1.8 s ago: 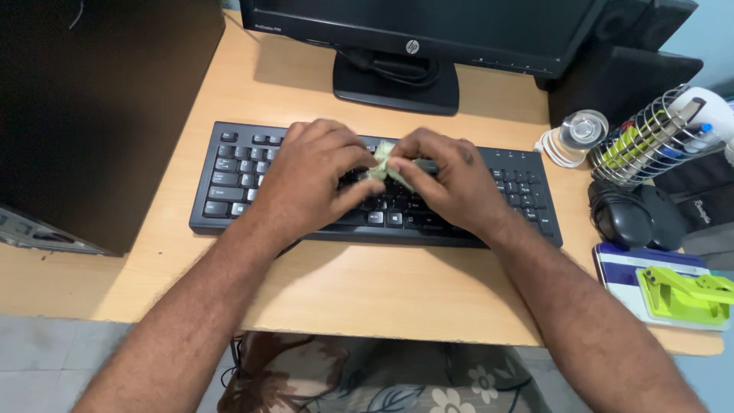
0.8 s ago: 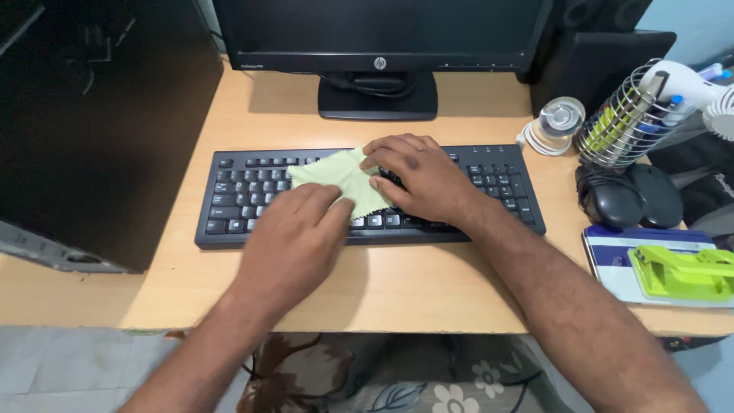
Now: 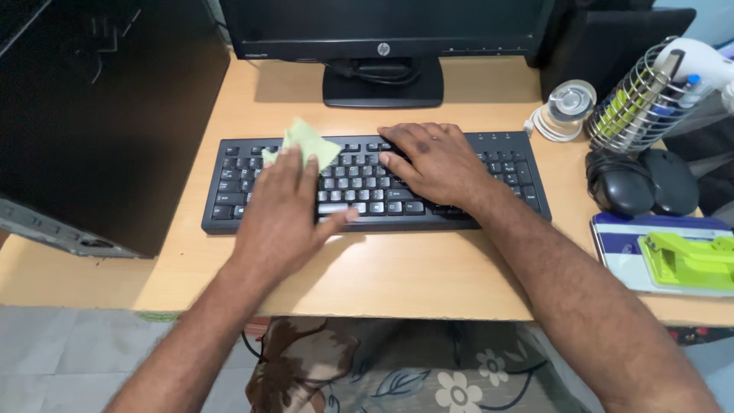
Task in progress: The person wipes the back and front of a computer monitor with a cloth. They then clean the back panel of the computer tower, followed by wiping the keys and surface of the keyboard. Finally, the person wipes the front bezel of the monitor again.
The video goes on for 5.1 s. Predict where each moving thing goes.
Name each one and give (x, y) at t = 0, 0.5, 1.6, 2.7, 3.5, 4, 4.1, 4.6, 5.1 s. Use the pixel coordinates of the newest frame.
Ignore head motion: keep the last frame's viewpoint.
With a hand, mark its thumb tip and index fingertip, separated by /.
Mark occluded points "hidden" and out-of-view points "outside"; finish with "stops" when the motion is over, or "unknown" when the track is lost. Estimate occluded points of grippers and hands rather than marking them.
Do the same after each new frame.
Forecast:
light green cleaning cloth: (302, 150) (268, 172) (310, 168) (272, 162) (329, 171) (405, 168) (409, 167) (401, 175) (390, 160)
left hand: (357, 215)/(310, 155) (348, 216)/(311, 169) (363, 230)/(319, 152) (341, 234)/(285, 160) (321, 169)/(321, 168) (383, 137)/(381, 138) (388, 156)/(389, 143) (396, 155)/(394, 152) (372, 141)/(367, 141)
right hand: (384, 159)/(385, 133) (385, 162)/(386, 135) (385, 163)/(387, 133) (386, 162)/(390, 131) (366, 177)/(358, 118) (411, 117)/(418, 151) (410, 115)/(421, 149) (393, 127)/(400, 138) (411, 147)/(420, 137)

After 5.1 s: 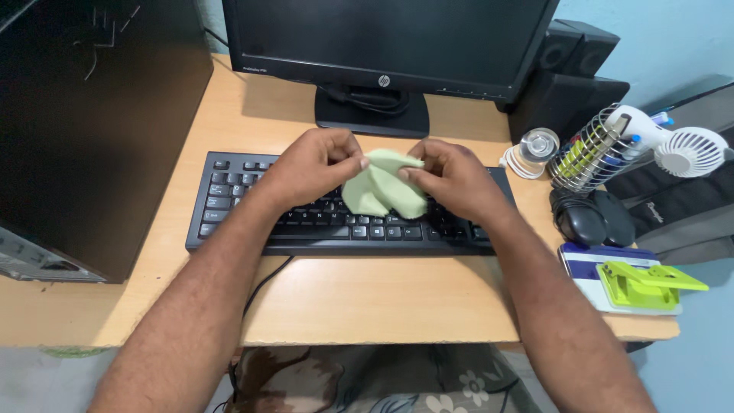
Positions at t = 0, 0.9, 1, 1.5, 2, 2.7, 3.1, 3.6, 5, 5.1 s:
light green cleaning cloth: (384, 184) (376, 213) (366, 185) (367, 208) (375, 234) (430, 223) (432, 203) (440, 123) (475, 12) (507, 7)
left hand: (370, 165)/(364, 164) (339, 155)/(331, 157) (340, 156)/(333, 159) (340, 160)/(333, 160) (343, 160)/(337, 160) (344, 159)/(337, 160) (350, 163)/(343, 161) (366, 85)/(366, 91) (331, 72)/(366, 88) (320, 70)/(366, 85)
right hand: (404, 172)/(412, 163) (361, 281)/(366, 211) (346, 247)/(355, 183) (355, 287)/(363, 221) (375, 277)/(370, 249) (447, 270)/(445, 247) (437, 217)/(433, 202) (460, 116)/(455, 104) (420, 97)/(423, 31) (435, 66)/outside

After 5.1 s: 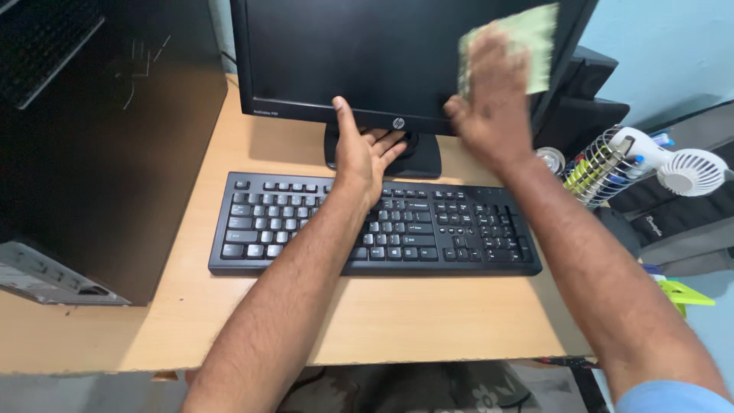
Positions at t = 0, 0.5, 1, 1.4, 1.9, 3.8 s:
light green cleaning cloth: (513, 49) (379, 81) (515, 57) (470, 62) (518, 38) outside
left hand: (333, 102)/(374, 115) (347, 107)/(336, 109) (419, 160)/(404, 88) (406, 153)/(408, 101) (405, 156)/(409, 107) (411, 166)/(410, 107)
right hand: (445, 100)/(474, 39) (372, 150)/(338, 115) (469, 96)/(484, 49) (443, 120)/(452, 65) (456, 77)/(479, 29) (362, 4)/outside

